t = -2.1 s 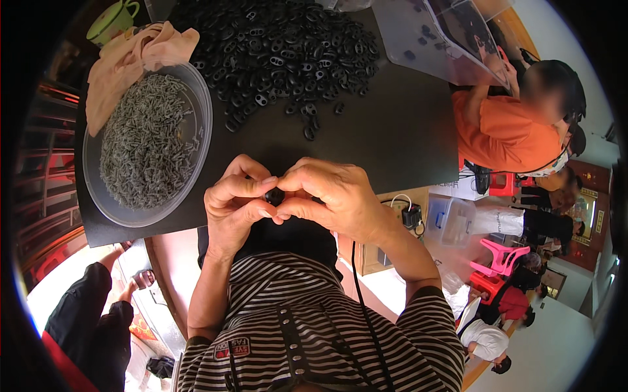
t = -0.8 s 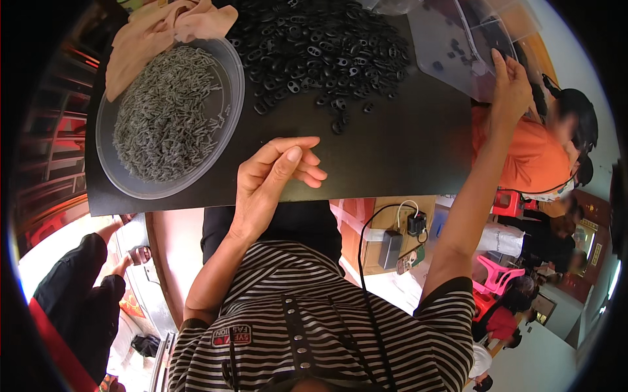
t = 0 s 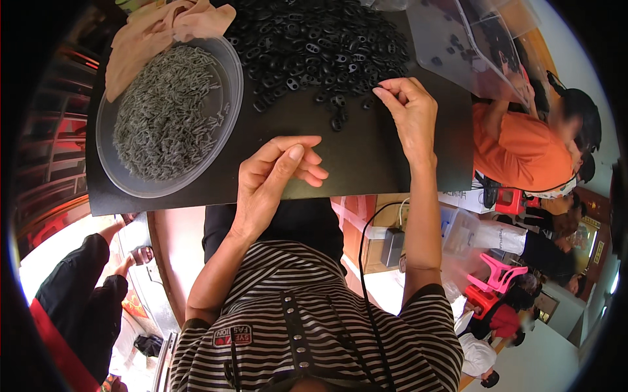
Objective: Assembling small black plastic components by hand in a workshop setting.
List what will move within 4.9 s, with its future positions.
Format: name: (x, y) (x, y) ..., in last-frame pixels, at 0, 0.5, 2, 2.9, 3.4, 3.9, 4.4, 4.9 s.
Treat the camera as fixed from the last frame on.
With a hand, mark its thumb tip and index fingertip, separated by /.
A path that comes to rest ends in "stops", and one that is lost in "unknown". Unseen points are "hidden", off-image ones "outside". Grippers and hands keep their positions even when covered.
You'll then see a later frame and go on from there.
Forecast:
small black plastic plunger: (378, 87) (296, 142) (240, 168) (251, 170) (255, 180) (257, 178) (252, 178) (251, 175)
left hand: (297, 149)/(317, 141) (302, 151)/(309, 138) (266, 161)/(281, 147) (278, 161)/(288, 153) (280, 166)/(290, 158) stops
right hand: (380, 90)/(385, 84) (323, 126)/(313, 124) (270, 137)/(270, 130) (212, 108)/(214, 105) (216, 107)/(213, 102) (217, 97)/(210, 92) (221, 120)/(223, 112) (212, 103)/(216, 104)

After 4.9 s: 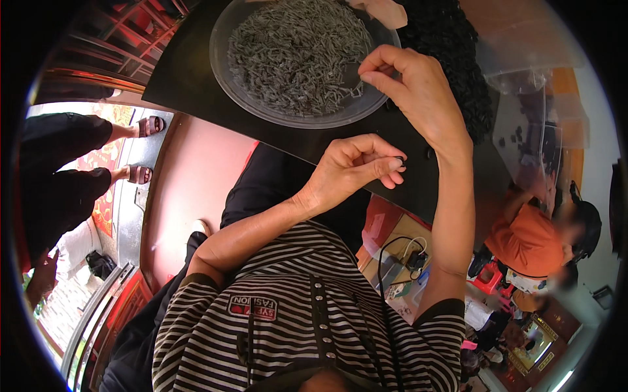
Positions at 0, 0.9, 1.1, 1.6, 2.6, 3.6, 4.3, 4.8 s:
small black plastic plunger: (400, 161) (399, 160) (399, 160) (393, 152) (404, 154) (399, 148) (409, 167) (406, 159)
small metal spring: hidden hidden (353, 84) (400, 109) (412, 153) (408, 200) (414, 166) (412, 157)
left hand: (395, 163)/(400, 159) (394, 163)/(399, 160) (395, 163)/(399, 160) (387, 150)/(396, 151) (395, 151)/(403, 146) (392, 147)/(399, 145) (404, 165)/(409, 159) (398, 157)/(405, 154)
right hand: (370, 79)/(371, 82) (358, 84)/(360, 77) (363, 89)/(366, 83) (412, 115)/(406, 104) (420, 158)/(418, 149) (413, 204)/(418, 195) (420, 174)/(427, 170) (414, 164)/(417, 160)

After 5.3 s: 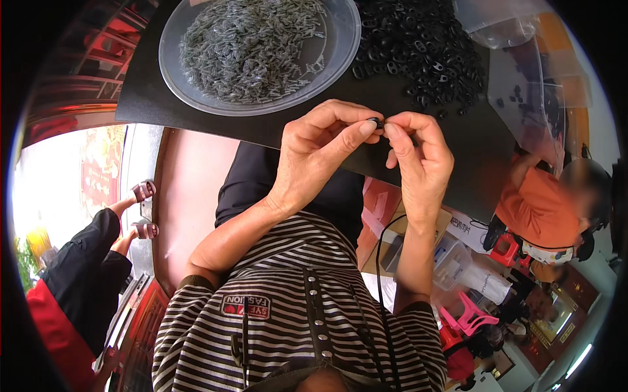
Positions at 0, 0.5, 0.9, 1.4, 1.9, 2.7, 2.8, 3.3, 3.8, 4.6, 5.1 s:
black oval two-hole plastic shell: hidden hidden hidden hidden hidden (409, 90) (410, 92) (421, 93) (411, 104) (404, 111) (398, 111)
left hand: (367, 127)/(375, 117) (364, 122)/(372, 117) (364, 121)/(371, 118) (364, 122)/(370, 118) (361, 126)/(372, 124) (370, 131)/(377, 130) (369, 130)/(376, 130) (376, 116)/(384, 118) (368, 119)/(375, 117) stops
right hand: (390, 126)/(391, 121) (393, 119)/(388, 115) (394, 117)/(388, 114) (391, 117)/(386, 114) (386, 125)/(385, 122) (419, 96)/(416, 85) (418, 99)/(417, 88) (434, 96)/(420, 81) (425, 108)/(418, 92) (408, 121)/(414, 100) (408, 120)/(405, 101)

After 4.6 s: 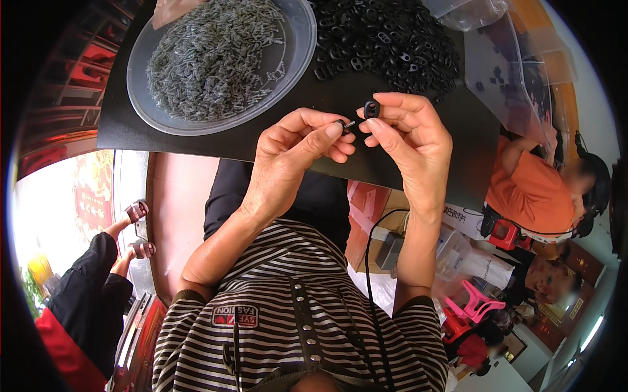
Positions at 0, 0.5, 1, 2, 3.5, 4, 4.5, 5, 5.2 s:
black oval two-hole plastic shell: (371, 110) (364, 111) (358, 112) (343, 115) (545, 91) hidden hidden hidden hidden
small black plastic plunger: hidden hidden hidden hidden hidden hidden (372, 91) (369, 103) (354, 117)
right hand: (376, 120)/(380, 97) (375, 119)/(371, 99) (370, 118)/(369, 104) (337, 138)/(351, 107) (541, 95)/(545, 95) (411, 98)/(416, 95) (378, 96)/(382, 87) (380, 102)/(376, 106) (369, 116)/(367, 120)

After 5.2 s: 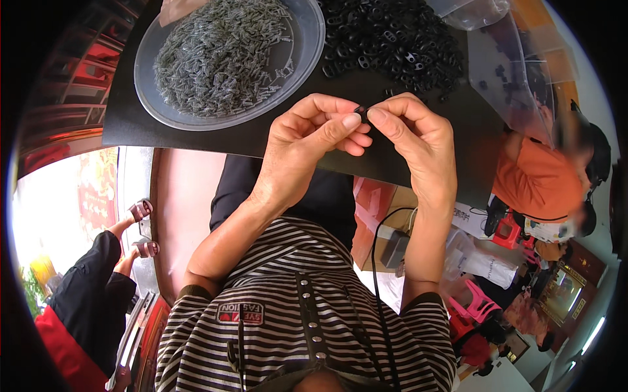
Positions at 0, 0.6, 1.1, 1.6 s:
small black plastic plunger: (361, 113) (339, 121) (339, 134) (337, 132)
left hand: (348, 115)/(357, 111) (335, 128)/(338, 116) (337, 140)/(339, 135) (336, 138)/(337, 133)
right hand: (377, 113)/(374, 116) (355, 120)/(358, 121) (290, 39)/(296, 34) (291, 35)/(297, 32)

